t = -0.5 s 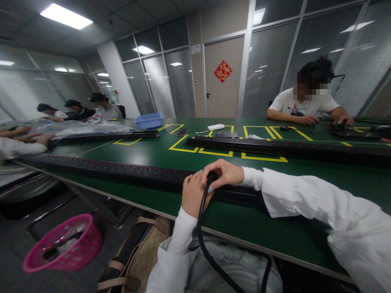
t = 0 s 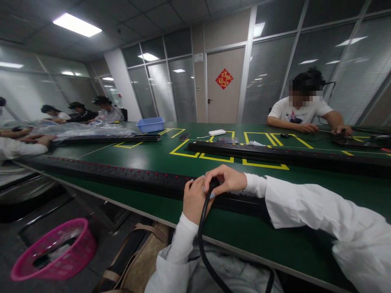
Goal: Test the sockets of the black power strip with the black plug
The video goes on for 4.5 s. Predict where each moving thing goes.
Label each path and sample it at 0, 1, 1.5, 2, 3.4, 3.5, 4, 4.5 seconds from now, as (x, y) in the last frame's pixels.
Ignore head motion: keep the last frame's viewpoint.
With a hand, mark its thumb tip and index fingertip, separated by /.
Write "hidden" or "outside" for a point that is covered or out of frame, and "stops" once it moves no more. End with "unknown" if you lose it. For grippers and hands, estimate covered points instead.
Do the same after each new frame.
black plug with cable: (214, 183) (230, 178) (223, 180) (226, 177) (227, 187) (227, 192) (227, 193) (230, 185)
left hand: (212, 190)/(211, 181) (218, 190)/(217, 164) (237, 189)/(244, 168) (234, 174)/(241, 166) (236, 187)/(242, 179) (236, 194)/(242, 185) (239, 199)/(235, 176) (239, 190)/(236, 177)
right hand: (213, 196)/(207, 190) (221, 187)/(219, 183) unknown

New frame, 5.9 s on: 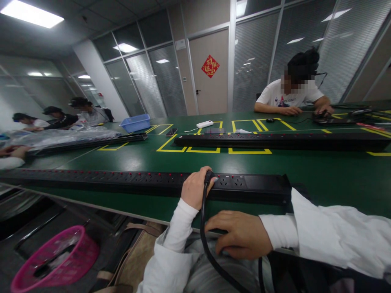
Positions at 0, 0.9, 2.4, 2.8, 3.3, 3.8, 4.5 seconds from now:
right hand: (230, 252)/(217, 253) (228, 253)/(217, 254) (228, 251)/(210, 246) (229, 252)/(212, 249) (230, 251)/(213, 249) (230, 252)/(216, 251) (229, 251)/(217, 252)

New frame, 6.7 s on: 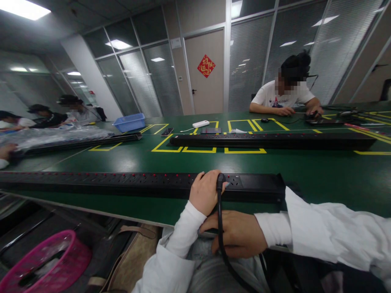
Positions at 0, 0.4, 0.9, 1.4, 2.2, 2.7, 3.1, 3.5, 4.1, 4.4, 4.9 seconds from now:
right hand: (226, 252)/(214, 255) (226, 253)/(214, 255) (231, 247)/(219, 252) (227, 257)/(222, 260) (232, 257)/(231, 254) (223, 255)/(234, 251) (223, 255)/(232, 254) (223, 255)/(230, 257) stops

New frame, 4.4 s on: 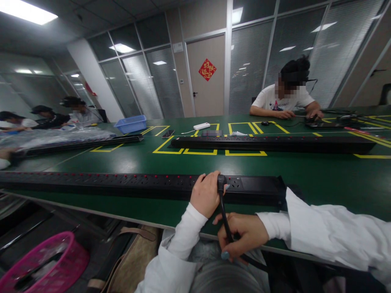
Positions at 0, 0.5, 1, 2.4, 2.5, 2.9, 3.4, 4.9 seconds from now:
black plug with cable: (221, 181) (221, 181) (221, 181) (215, 172) (211, 170) (232, 179) (238, 177) (237, 182)
left hand: (225, 186)/(223, 174) (225, 185)/(223, 174) (225, 185)/(223, 174) (220, 176)/(214, 167) (219, 175)/(215, 164) (238, 182)/(234, 175) (243, 180)/(236, 177) (239, 187)/(236, 175)
right hand: (224, 256)/(229, 258) (223, 257)/(229, 257) (224, 257)/(230, 258) (227, 254)/(232, 260) (229, 257)/(232, 260) (236, 267)/(236, 262) (245, 257)/(236, 257) (241, 264)/(238, 267)

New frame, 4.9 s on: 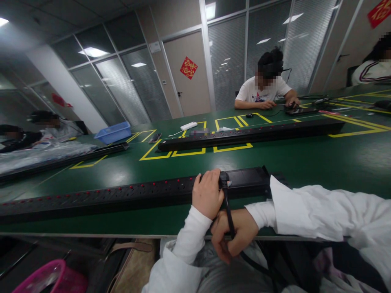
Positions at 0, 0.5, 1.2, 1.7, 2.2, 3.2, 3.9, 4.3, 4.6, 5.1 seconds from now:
left hand: (225, 183)/(222, 171) (226, 183)/(222, 171) (226, 183)/(221, 171) (225, 183)/(221, 171) (225, 183)/(221, 171) (227, 182)/(224, 169) (231, 189)/(222, 173) (230, 186)/(220, 172) stops
right hand: (230, 259)/(229, 262) (230, 254)/(230, 264) (230, 279)/(222, 273) (234, 255)/(208, 270) (228, 259)/(219, 269) (221, 255)/(236, 248) (222, 256)/(231, 251) (223, 254)/(228, 254) unknown

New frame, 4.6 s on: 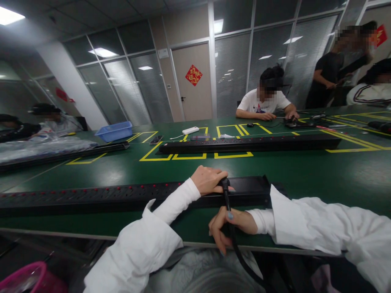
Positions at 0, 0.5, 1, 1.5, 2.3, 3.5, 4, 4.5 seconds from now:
black plug with cable: (225, 183) (225, 185) (226, 184) (222, 185) (238, 189) (245, 193) (279, 149) (271, 143)
long black power strip: (114, 198) (114, 198) (114, 198) (125, 194) (162, 193) (228, 172) (221, 171) (236, 157)
left hand: (233, 190)/(223, 178) (231, 191)/(225, 179) (230, 191)/(230, 179) (195, 203)/(193, 174) (147, 200)/(146, 184) (213, 180)/(207, 160) (178, 171)/(173, 163) (186, 156)/(181, 151)

